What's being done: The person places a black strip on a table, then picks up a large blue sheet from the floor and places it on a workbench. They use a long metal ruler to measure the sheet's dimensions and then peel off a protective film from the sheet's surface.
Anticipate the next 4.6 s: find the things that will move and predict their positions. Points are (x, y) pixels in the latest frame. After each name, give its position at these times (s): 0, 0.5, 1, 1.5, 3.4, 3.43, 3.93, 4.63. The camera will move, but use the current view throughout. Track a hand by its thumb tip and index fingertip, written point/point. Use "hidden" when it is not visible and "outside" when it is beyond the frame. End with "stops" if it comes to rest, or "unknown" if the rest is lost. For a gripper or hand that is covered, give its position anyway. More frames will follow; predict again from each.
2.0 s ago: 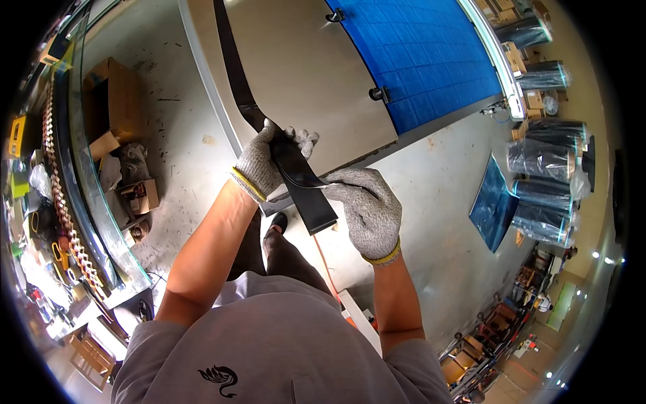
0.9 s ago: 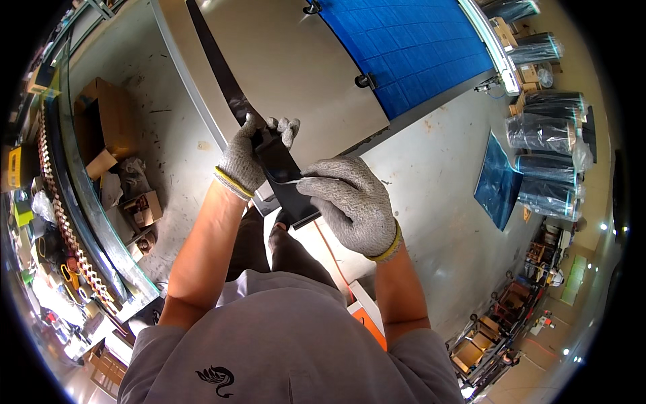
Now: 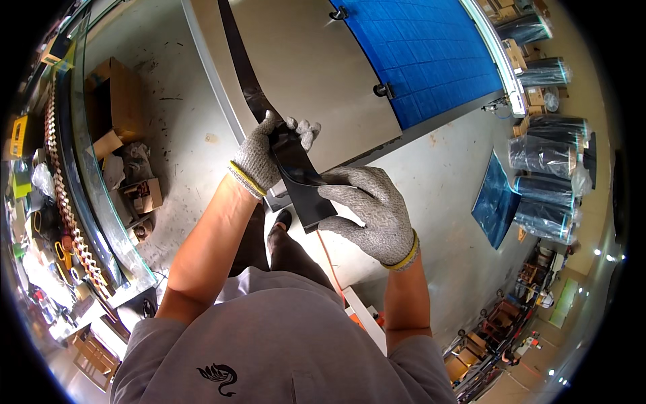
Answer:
bundle of long black strips: (262, 111) (264, 108) (265, 109) (267, 108) (284, 107) stops
left hand: (268, 108)/(286, 126) (275, 116)/(293, 131) (275, 113)/(295, 130) (283, 111)/(299, 128) (297, 111)/(323, 125) (298, 111)/(325, 125) (294, 111)/(326, 121) (308, 144)/(330, 155)
right hand: (323, 225)/(322, 189) (328, 197)/(336, 184) (337, 191)/(345, 181) (344, 185)/(352, 178) (367, 171)/(373, 160) (369, 171)/(375, 160) (376, 174)/(378, 161) (342, 213)/(340, 193)

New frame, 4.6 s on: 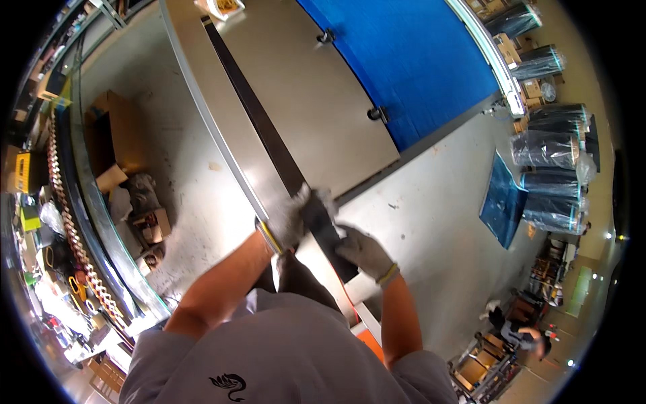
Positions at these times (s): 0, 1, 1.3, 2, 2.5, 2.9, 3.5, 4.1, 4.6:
bundle of long black strips: (275, 146) (246, 90) (251, 102) (251, 102) hidden hidden hidden hidden hidden
left hand: (305, 184)/(327, 192) (264, 185)/(270, 185) (285, 214)/(283, 209) (265, 200)/(261, 197) (415, 212)/(411, 204) (491, 258)/(488, 251) (472, 271)/(471, 263) (489, 319)/(486, 314) (472, 297)/(467, 293)
right hand: (343, 246)/(341, 226) (308, 184)/(311, 171) (342, 231)/(348, 222) (391, 307)/(390, 306) (452, 312)/(448, 310) (461, 347)/(458, 346) (467, 362)/(466, 361) (469, 366)/(469, 365) (499, 339)/(498, 337)

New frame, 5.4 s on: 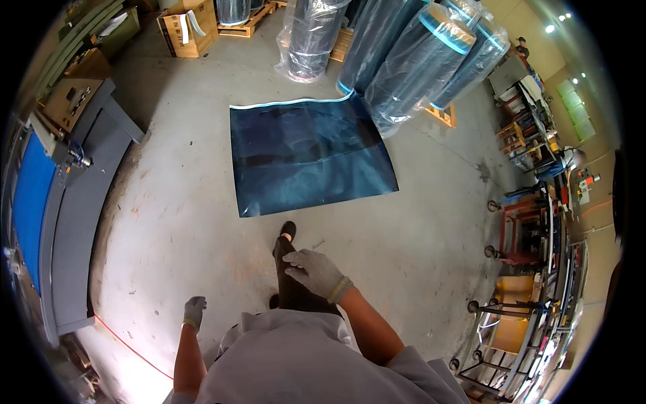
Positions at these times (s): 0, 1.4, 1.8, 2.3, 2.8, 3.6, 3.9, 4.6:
large blue sheet with white backing: (309, 155) (309, 155) (292, 143) (302, 118) (393, 143) (459, 308) (465, 342) (462, 365)
left hand: (203, 300)/(205, 300) (226, 149)/(225, 151) (239, 151)/(239, 155) (257, 135)/(266, 136) (299, 95)/(303, 88) (431, 251)/(433, 248) (447, 307)/(446, 305) (476, 325)/(474, 323)
right hand: (289, 271)/(288, 260) (229, 157)/(231, 161) (221, 173)/(223, 178) (262, 157)/(278, 155) (453, 180)/(459, 187) (525, 361)/(526, 363) (511, 399)/(509, 399) outside

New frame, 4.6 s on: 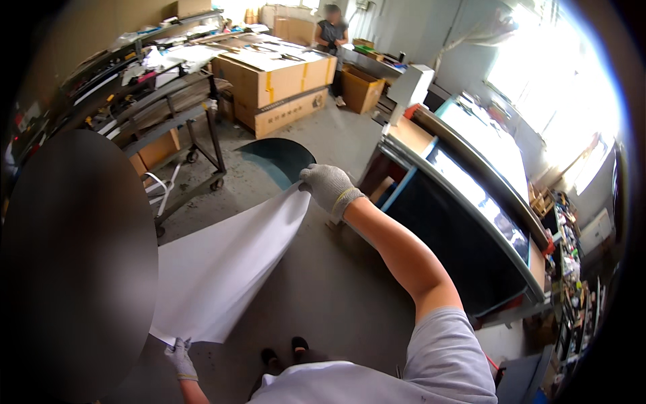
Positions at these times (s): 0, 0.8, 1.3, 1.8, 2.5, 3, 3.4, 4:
large blue sheet with white backing: (217, 268) (245, 233) (254, 244) (270, 244) (280, 199) (268, 137) (285, 84) (317, 53)
left hand: (177, 336)/(177, 336) (156, 286)/(159, 282) (165, 286)/(169, 286) (171, 307)/(174, 303) (175, 314)/(177, 312) (209, 240)/(212, 240) (222, 148)/(226, 151) (276, 95)/(275, 96)
right hand: (304, 186)/(306, 185) (350, 176)/(356, 176) (364, 188)/(374, 189) (379, 192)/(381, 186) (356, 126)/(350, 117) (319, 77)/(316, 70) (323, 49)/(322, 46) (357, 36)/(355, 35)

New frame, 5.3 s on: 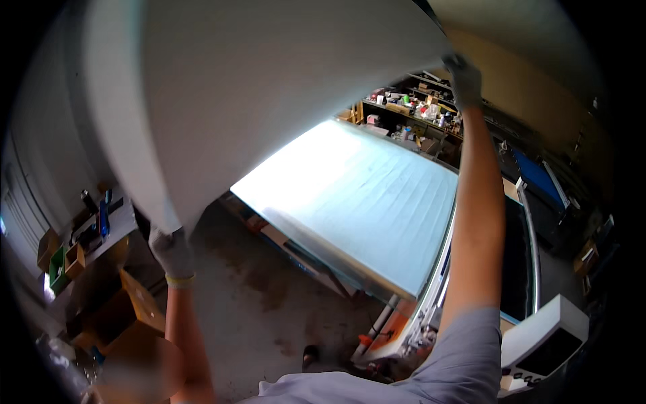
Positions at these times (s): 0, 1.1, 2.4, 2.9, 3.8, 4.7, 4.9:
large blue sheet with white backing: (257, 81) (337, 179) (326, 170) stops
narrow metal square ruler: hidden (257, 132) (252, 141) (261, 146) stops
left hand: (181, 222)/(181, 214) (276, 198)/(279, 189) (233, 170)/(234, 164) (236, 166)/(239, 160) (242, 158)/(245, 158) (246, 160)/(251, 159) (247, 160)/(252, 159)
right hand: (448, 56)/(449, 54) (338, 257)/(341, 250) (280, 213)/(289, 213) (279, 214)/(288, 213) (236, 168)/(240, 167) stops

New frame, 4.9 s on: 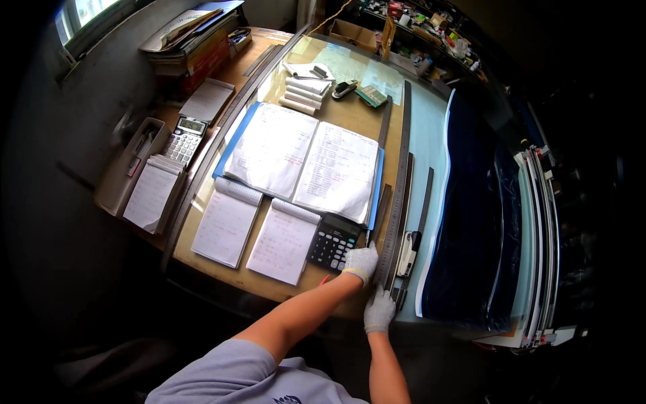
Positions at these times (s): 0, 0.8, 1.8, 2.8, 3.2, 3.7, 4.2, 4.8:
long wide metal ruler: (401, 184) (390, 230) (505, 291) (482, 307) (469, 307) (453, 304) (441, 305) (434, 301)
left hand: (369, 254)/(370, 242) (360, 250)/(365, 241) (418, 313)/(413, 304) (434, 313)/(435, 301) (403, 321)/(412, 307) (398, 325)/(408, 306) (398, 325)/(406, 307) (395, 324)/(401, 307)
right hand: (372, 297)/(380, 285) (351, 354)/(352, 355) (443, 322)/(453, 316) (451, 331)/(463, 323) (474, 326)/(478, 330) (471, 319)/(477, 315) stops

